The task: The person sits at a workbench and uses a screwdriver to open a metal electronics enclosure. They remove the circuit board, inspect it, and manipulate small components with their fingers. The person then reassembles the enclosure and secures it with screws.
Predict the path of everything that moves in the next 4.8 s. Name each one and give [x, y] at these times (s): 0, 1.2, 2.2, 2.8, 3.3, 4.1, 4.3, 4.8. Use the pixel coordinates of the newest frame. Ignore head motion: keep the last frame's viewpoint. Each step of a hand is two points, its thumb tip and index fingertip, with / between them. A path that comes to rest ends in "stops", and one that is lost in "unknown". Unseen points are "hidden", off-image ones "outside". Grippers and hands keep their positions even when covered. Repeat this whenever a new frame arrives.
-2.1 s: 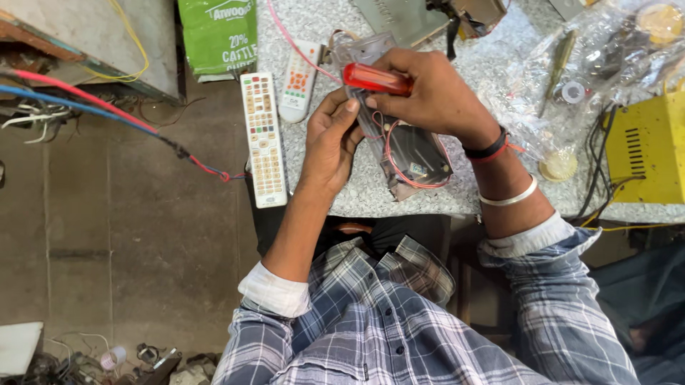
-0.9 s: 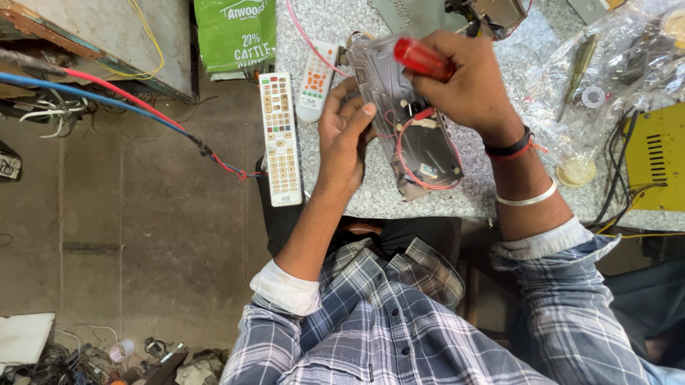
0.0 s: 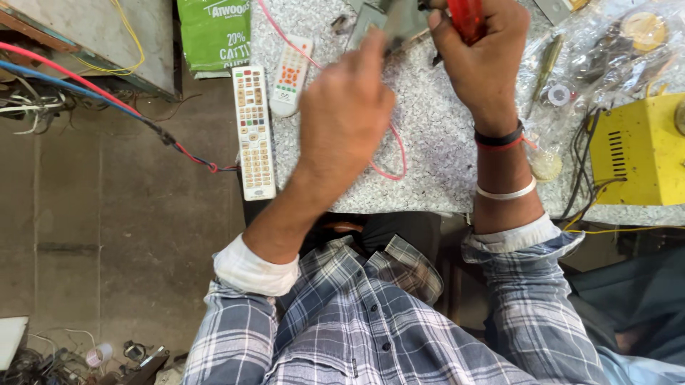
red-handled screwdriver: [466, 18] [438, 51] [414, 53] [432, 47] [426, 53] [412, 64] stops
grey metal enclosure base tray: [375, 37] [401, 110] [383, 123] [388, 123] [395, 124] [379, 127] stops
small connector with thin wires: hidden [369, 120] [391, 117] [393, 119] [394, 119] [367, 119] hidden hidden
left hand: [379, 75]/[373, 35] [381, 136]/[360, 90] [338, 126]/[326, 101] [339, 126]/[338, 112] [341, 124]/[339, 115] [326, 132]/[316, 98] stops
right hand: [440, 15]/[445, 14] [452, 75]/[464, 59] [421, 73]/[450, 73] [421, 42]/[440, 55] unknown

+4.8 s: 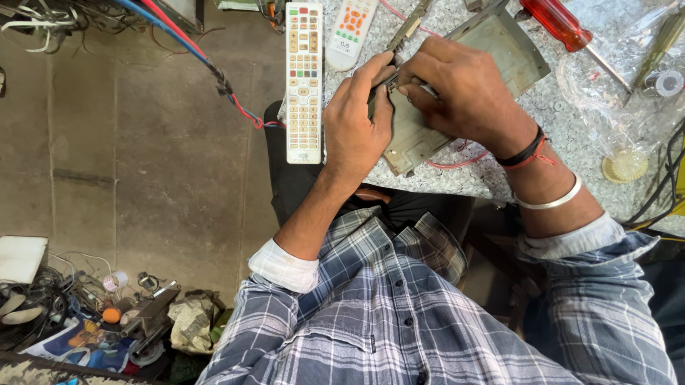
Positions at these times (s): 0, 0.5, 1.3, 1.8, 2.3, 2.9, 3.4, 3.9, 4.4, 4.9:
grey metal enclosure base tray: [452, 94] [453, 93] [457, 96] [453, 104] [453, 105] [458, 89] [457, 98] [456, 113] [452, 115] [459, 119]
small connector with thin wires: hidden hidden hidden hidden hidden [574, 23] outside [611, 9] stops
left hand: [384, 89]/[386, 54] [386, 89]/[387, 55] [387, 90]/[391, 57] [389, 91]/[392, 61] [389, 94]/[397, 72] [385, 94]/[393, 85] [397, 110]/[404, 96] [403, 105]/[406, 81] stops
right hand: [408, 90]/[412, 83] [413, 105]/[431, 85] [431, 90]/[426, 78] [452, 79]/[453, 78] [453, 84]/[461, 82] outside outside [469, 51]/[445, 35] [457, 57]/[437, 44] [434, 99]/[421, 68]

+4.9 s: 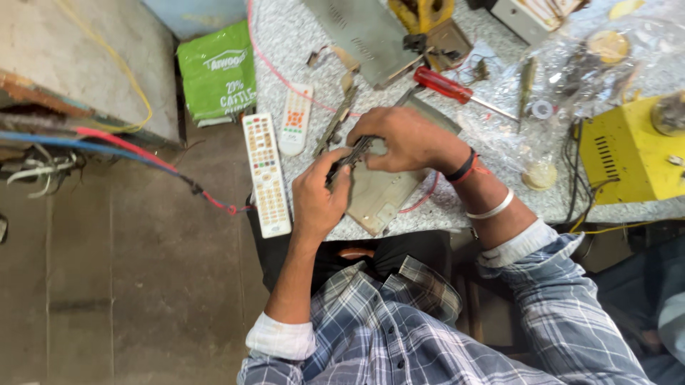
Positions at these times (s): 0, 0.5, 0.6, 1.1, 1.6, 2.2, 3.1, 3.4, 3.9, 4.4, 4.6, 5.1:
right hand: [369, 161]/[353, 141] [361, 167]/[351, 147] [362, 169]/[351, 149] [363, 166]/[353, 148] [370, 162]/[356, 141] [364, 164]/[357, 138] [370, 166]/[357, 137] [383, 153]/[361, 138] [379, 159]/[362, 138] [375, 159]/[363, 139] [375, 159]/[362, 141] [386, 151]/[361, 137]

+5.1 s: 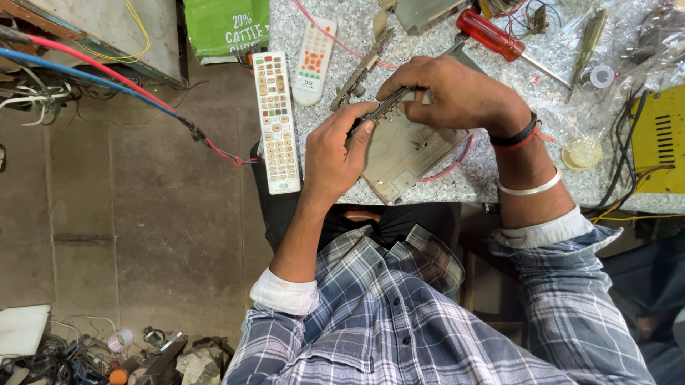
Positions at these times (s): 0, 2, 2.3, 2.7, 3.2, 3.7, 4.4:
grey metal enclosure base tray: [415, 128] [423, 128] [424, 131] [424, 143] [443, 112] [444, 95] [446, 95]
narrow display circuit board with ribbon cable: [362, 70] [362, 70] [362, 70] [362, 70] [363, 77] [348, 80] [380, 78]
left hand: [372, 122]/[372, 105] [371, 125]/[370, 109] [381, 138]/[379, 118] [374, 132]/[369, 116] [353, 116]/[343, 89] [322, 113]/[320, 98] [317, 108]/[329, 92]

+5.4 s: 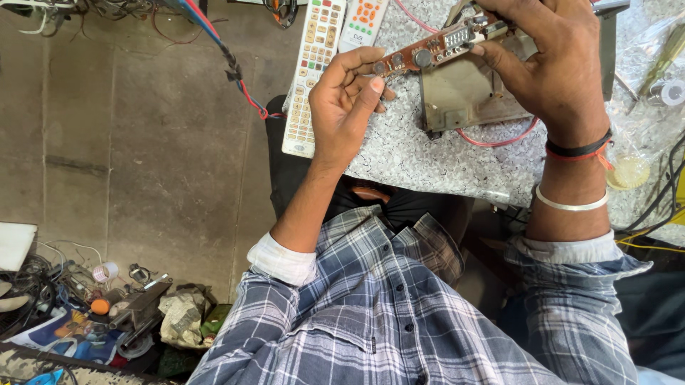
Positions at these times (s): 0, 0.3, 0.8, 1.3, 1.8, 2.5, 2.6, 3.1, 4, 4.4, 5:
narrow display circuit board with ribbon cable: [437, 49] [437, 47] [437, 51] [457, 52] [469, 52] [454, 60] [445, 57] [430, 72] [423, 74] stops
left hand: [380, 81]/[377, 54] [379, 83]/[378, 55] [380, 82]/[378, 55] [393, 94]/[386, 61] [402, 105]/[398, 71] [392, 111]/[387, 67] [379, 103]/[381, 68] [394, 113]/[387, 74] [399, 112]/[389, 82] stops
right hand: [488, 57]/[496, 19] [489, 55]/[497, 16] [488, 56]/[498, 21] [518, 47]/[521, 41] [535, 38]/[535, 41] [494, 44]/[506, 19] [483, 40]/[492, 16] [451, 72]/[458, 35] [442, 77]/[446, 43] stops

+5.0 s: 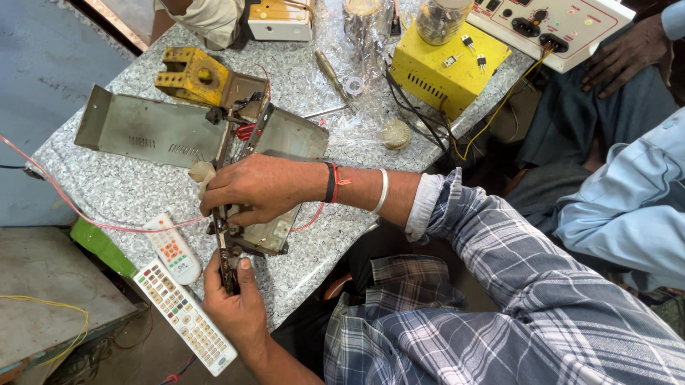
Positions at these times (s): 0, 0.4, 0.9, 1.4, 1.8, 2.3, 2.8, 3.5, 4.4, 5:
narrow display circuit board with ribbon cable: [223, 235] [223, 235] [223, 235] [228, 229] [225, 229] [225, 224] [214, 231] [214, 222] [208, 242] [211, 248]
left hand: [245, 259]/[225, 250] [246, 258]/[224, 249] [246, 256]/[226, 248] [250, 251]/[230, 241] [246, 248]/[227, 236] [245, 244]/[225, 233] [235, 247]/[217, 235] [234, 244]/[216, 234] [221, 261]/[202, 238] [236, 265]/[191, 246]
right hand: [234, 223]/[207, 212] [236, 223]/[207, 211] [235, 223]/[206, 211] [234, 218]/[213, 205] [232, 214]/[210, 202] [233, 211]/[210, 199] [229, 218]/[174, 192] [225, 210]/[171, 158] [246, 245]/[217, 238] [245, 250]/[222, 240]

